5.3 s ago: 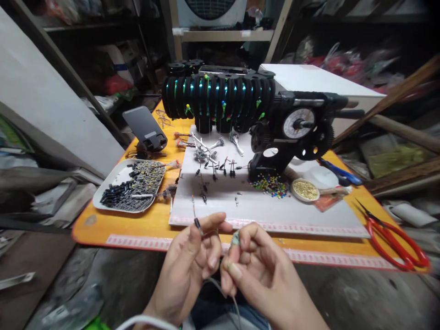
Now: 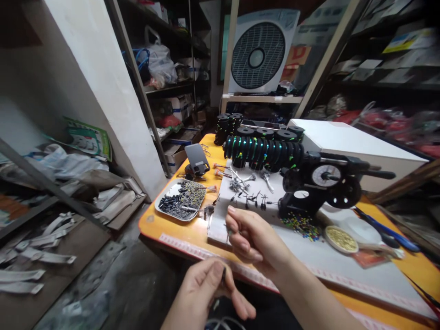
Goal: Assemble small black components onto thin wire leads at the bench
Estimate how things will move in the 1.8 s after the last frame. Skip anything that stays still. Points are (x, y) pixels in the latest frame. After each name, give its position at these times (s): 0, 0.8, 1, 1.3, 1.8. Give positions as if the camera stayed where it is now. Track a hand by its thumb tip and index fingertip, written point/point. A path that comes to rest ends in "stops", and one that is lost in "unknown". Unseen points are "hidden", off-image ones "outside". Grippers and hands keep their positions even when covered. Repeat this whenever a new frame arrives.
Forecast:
left hand: (222, 255)/(231, 287) (219, 269)/(230, 304) (221, 273)/(234, 305) (219, 224)/(236, 230) (223, 220)/(234, 238)
right hand: (224, 207)/(231, 229) (229, 208)/(231, 230) (228, 209)/(225, 232) (220, 217)/(218, 240) (225, 188)/(212, 205)

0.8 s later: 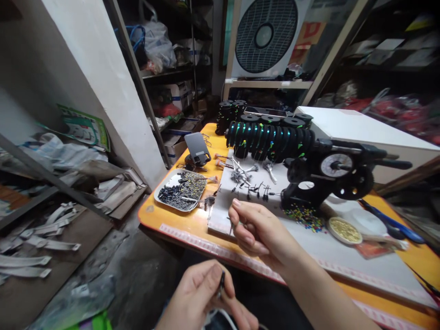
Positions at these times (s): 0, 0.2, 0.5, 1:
small black component on thin wire lead: (230, 229) (231, 230) (227, 221) hidden
left hand: (220, 260)/(231, 295) (222, 264)/(235, 296) (220, 216)/(238, 222) (225, 211)/(236, 229)
right hand: (231, 199)/(233, 222) (230, 200)/(227, 224) (222, 208)/(219, 232) (228, 178)/(213, 196)

